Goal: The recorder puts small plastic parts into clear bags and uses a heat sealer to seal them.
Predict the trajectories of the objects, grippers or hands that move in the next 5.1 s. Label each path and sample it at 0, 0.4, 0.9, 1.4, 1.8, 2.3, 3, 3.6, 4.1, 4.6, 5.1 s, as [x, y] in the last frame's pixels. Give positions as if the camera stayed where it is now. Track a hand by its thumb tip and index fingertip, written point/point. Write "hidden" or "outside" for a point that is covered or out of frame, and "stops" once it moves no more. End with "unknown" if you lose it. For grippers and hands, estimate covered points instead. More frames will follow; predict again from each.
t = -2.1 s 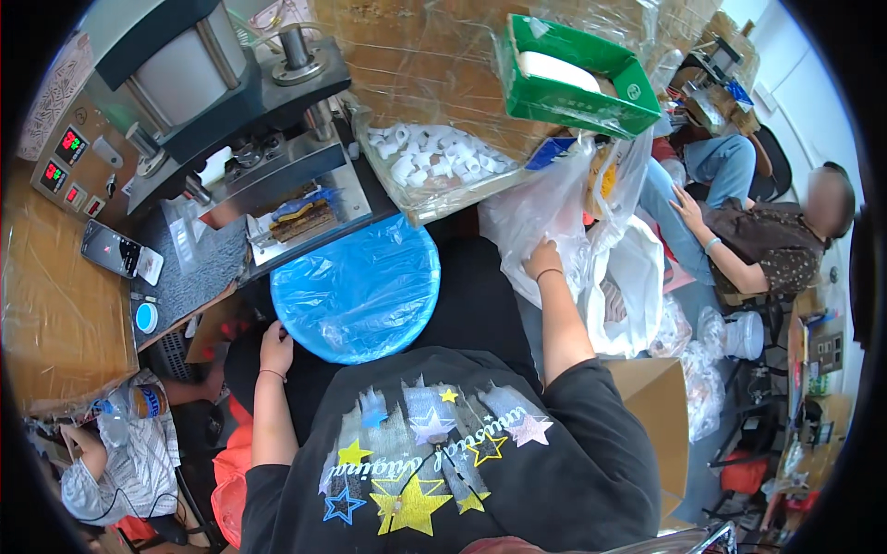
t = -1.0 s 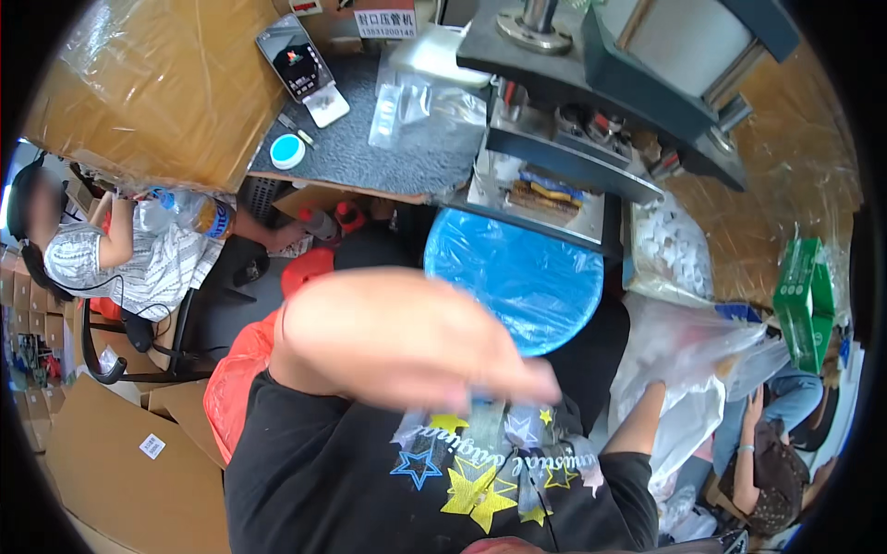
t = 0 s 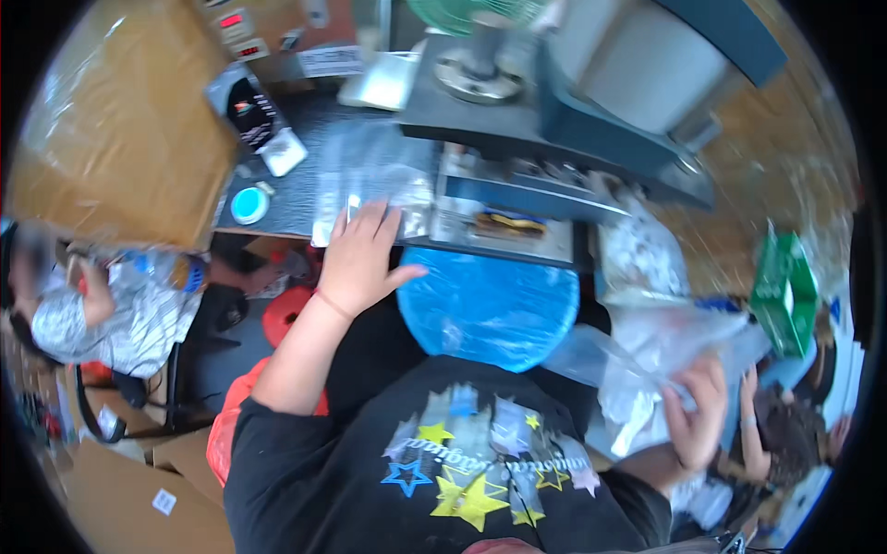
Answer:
small clear plastic bags: [371, 198] [369, 208] [423, 247] [472, 284] stops
clear plastic pouch: [610, 363] [512, 309] [502, 305] [521, 321] [532, 347] [533, 342] [520, 329] [520, 299] [510, 284] [501, 285] [501, 285]
clear plastic pouch: [371, 150] [371, 150] [371, 150] [371, 150] [371, 150] [371, 150] [371, 150] [371, 150] [371, 150] [371, 150] [398, 223]
white plastic spout: hidden hidden hidden [576, 285] [557, 308] [562, 308] [552, 289] [537, 249] [522, 225] [522, 231] [522, 237]
left hand: [409, 255]/[397, 205] [380, 233]/[384, 223] [484, 305]/[488, 312] [511, 325]/[504, 332] [526, 340]/[530, 353] [526, 337]/[529, 349] [518, 338]/[524, 337] [507, 308]/[515, 297] [503, 278]/[511, 269] [423, 209]/[410, 189] [391, 252]/[393, 231]
right hand: [665, 393]/[677, 380] [571, 315]/[573, 310] [612, 249]/[620, 247] [567, 286]/[570, 281] [558, 306]/[560, 305] [563, 301]/[566, 300] [566, 329]/[587, 284] [574, 280]/[574, 277] [558, 291]/[555, 257] [636, 280]/[645, 264] [644, 253]/[648, 246]

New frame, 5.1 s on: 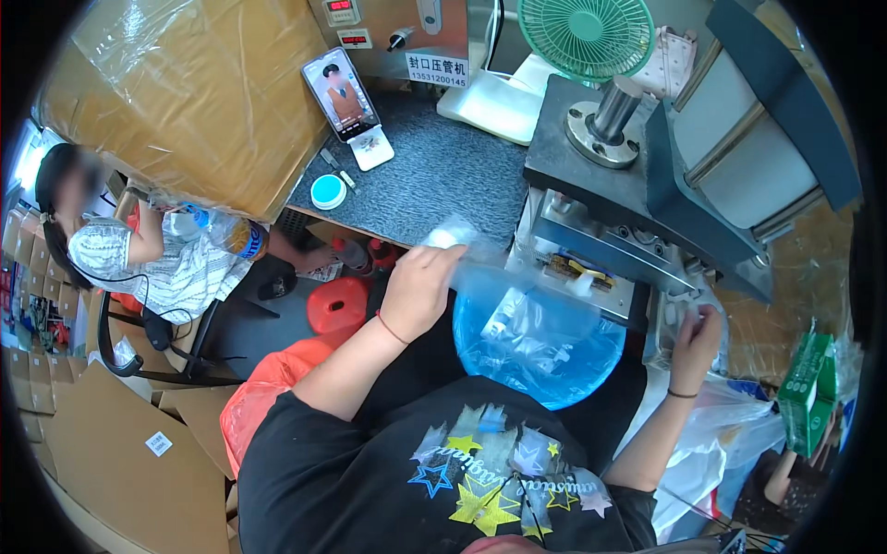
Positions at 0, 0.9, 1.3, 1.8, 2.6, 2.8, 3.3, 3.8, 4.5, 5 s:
clear plastic pouch: [468, 247] [596, 378] [602, 407] [598, 396] [572, 337] [575, 336] [577, 337] [569, 347] [581, 403] [618, 428]
white plastic spout: [697, 319] [614, 331] [625, 354] [619, 358] [585, 269] [582, 271] [575, 277] [567, 284] [561, 350] [583, 380]
left hand: [455, 273]/[461, 253] [544, 372]/[536, 372] [559, 393]/[557, 401] [560, 395]/[562, 400] [551, 326]/[557, 321] [555, 326]/[560, 324] [554, 326]/[559, 323] [528, 360]/[536, 354] [512, 411]/[536, 408] [525, 417]/[541, 418]
right hand: [693, 317]/[697, 311] [615, 342]/[619, 329] [622, 356]/[625, 353] [620, 356]/[615, 345] [666, 320]/[675, 305] [664, 320]/[678, 306] [668, 318]/[687, 306] [670, 316]/[682, 306] [671, 315]/[680, 302] [567, 447]/[574, 406]

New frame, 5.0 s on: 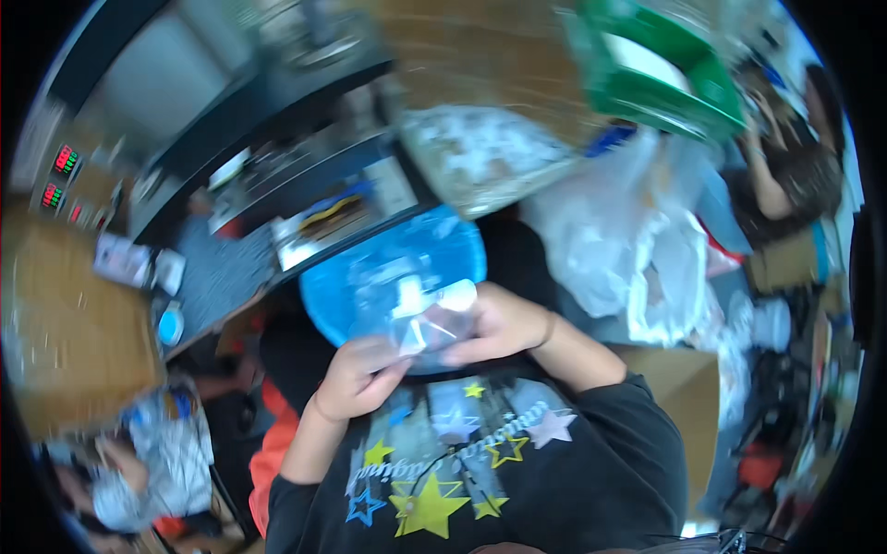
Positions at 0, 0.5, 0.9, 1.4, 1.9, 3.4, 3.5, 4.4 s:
clear plastic pouch: [427, 321] [695, 258] hidden hidden hidden hidden hidden hidden
clear plastic pouch: hidden hidden hidden hidden hidden [529, 300] [492, 314] [233, 140]
white plastic spout: [410, 295] [697, 215] hidden hidden hidden hidden hidden hidden
left hand: [401, 365]/[414, 354] [434, 353]/[441, 339] [436, 344]/[443, 332] [429, 340]/[431, 330] [422, 343]/[422, 334] [400, 362]/[400, 344] [393, 365]/[395, 346] [226, 162]/[221, 164]
right hand: [447, 363]/[419, 323] [719, 261]/[721, 254] [609, 151]/[609, 143] [607, 254]/[601, 253] [566, 225]/[567, 215] [559, 295]/[570, 296] [530, 306]/[541, 304] [460, 174]/[470, 155]

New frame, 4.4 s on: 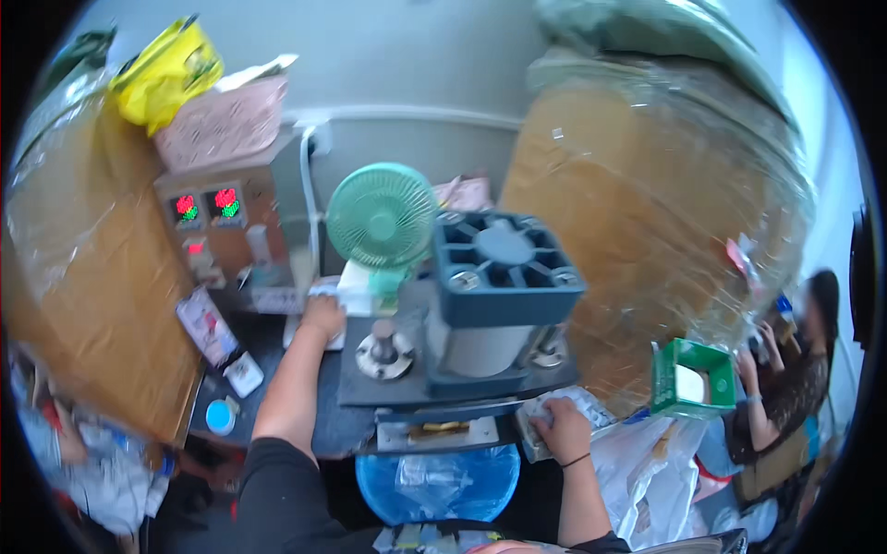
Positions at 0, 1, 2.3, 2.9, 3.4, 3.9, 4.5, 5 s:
stack of clear pouches: [316, 321] [315, 381] stops
clear plastic pouch: hidden hidden [434, 472] [474, 489] [473, 496] [460, 479] [451, 467] hidden
white plastic spout: hidden hidden [489, 469] [477, 454] [482, 459] [460, 426] [458, 433] [456, 439]
left hand: [340, 309]/[332, 304] [338, 379]/[327, 355] [414, 481]/[418, 482] [461, 503]/[466, 504] [466, 504]/[471, 508] [455, 486]/[463, 478] [338, 417]/[306, 387] [426, 485]/[427, 483]
right hand: [535, 420]/[547, 408] [561, 411]/[570, 401] [499, 463]/[499, 458] [489, 450]/[488, 443] [484, 457]/[486, 452] [555, 427]/[552, 417] [584, 409]/[584, 401] [498, 454]/[500, 446]

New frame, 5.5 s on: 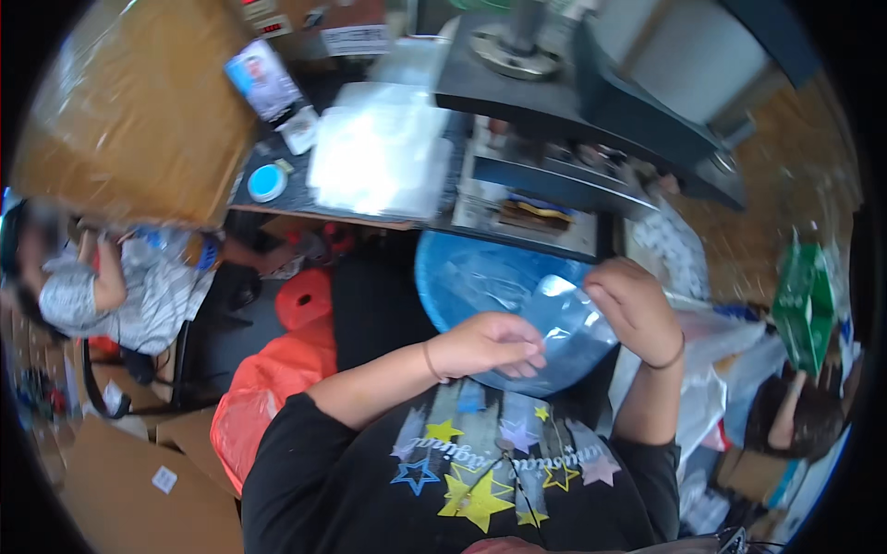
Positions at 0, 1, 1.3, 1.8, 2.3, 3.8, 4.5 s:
clear plastic pouch: [561, 332] [526, 281] [526, 281] hidden hidden hidden hidden
clear plastic pouch: hidden hidden [415, 218] [549, 289] [551, 339] hidden hidden
clear plastic pouch: hidden hidden hidden hidden hidden [532, 271] [558, 339]
white plastic spout: hidden hidden hidden [635, 276] [586, 300] hidden hidden
white plastic spout: hidden hidden hidden hidden hidden [608, 274] [594, 296]
left hand: [535, 346]/[542, 350] [457, 219]/[414, 176] [400, 238]/[415, 213] [512, 304]/[511, 303] [541, 340]/[542, 346] [488, 275]/[488, 276] [547, 341]/[554, 350]
right hand: [590, 293]/[591, 285] [646, 261]/[644, 239] [646, 254]/[641, 232] [637, 276]/[646, 272] [595, 295]/[599, 296] [616, 278]/[620, 264] [597, 292]/[598, 289]

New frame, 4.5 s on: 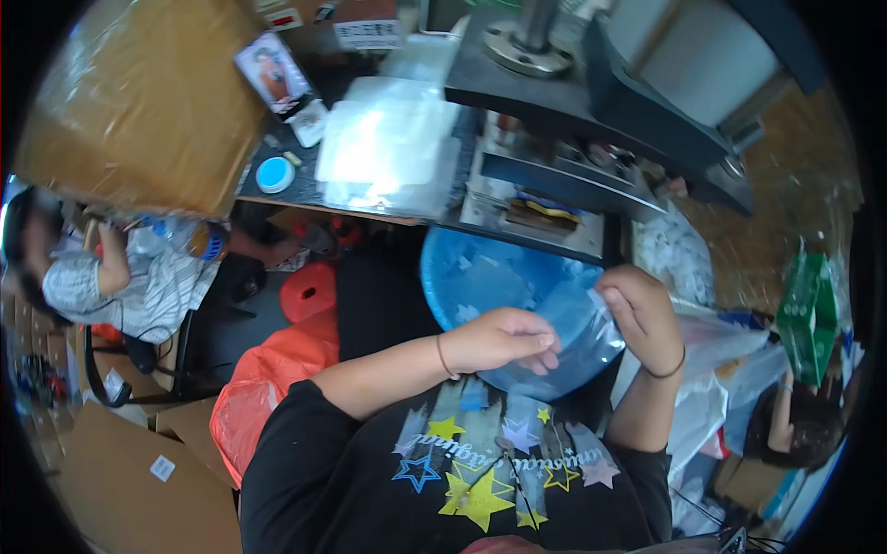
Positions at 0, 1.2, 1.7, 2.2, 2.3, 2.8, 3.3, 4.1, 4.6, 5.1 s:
clear plastic pouch: [561, 339] [529, 275] [529, 275] hidden hidden hidden hidden hidden hidden hidden
clear plastic pouch: hidden hidden [424, 208] [549, 286] [553, 301] [561, 332] [530, 283] hidden hidden hidden
clear plastic pouch: hidden hidden hidden hidden hidden hidden hidden [565, 281] [558, 330] [567, 334]
white plastic spout: [599, 296] hidden [574, 238] hidden hidden hidden hidden hidden hidden hidden
white plastic spout: hidden hidden hidden [582, 247] [582, 254] [594, 285] hidden hidden hidden hidden
white plastic spout: hidden hidden hidden hidden hidden hidden hidden [627, 255] [593, 288] [595, 296]
left hand: [550, 341]/[557, 350] [417, 154]/[399, 110] [437, 234]/[432, 192] [516, 295]/[515, 297] [525, 303]/[527, 310] [542, 337]/[550, 341] [521, 263]/[521, 255] [513, 286]/[510, 287] [540, 326]/[542, 330] [542, 335]/[546, 344]
right hand: [602, 293]/[602, 290] [647, 263]/[646, 246] [680, 274]/[681, 264] [595, 254]/[599, 244] [582, 263]/[589, 254] [614, 272]/[613, 260] [650, 259]/[650, 237] [635, 253]/[626, 245] [589, 283]/[598, 273] [598, 290]/[593, 283]

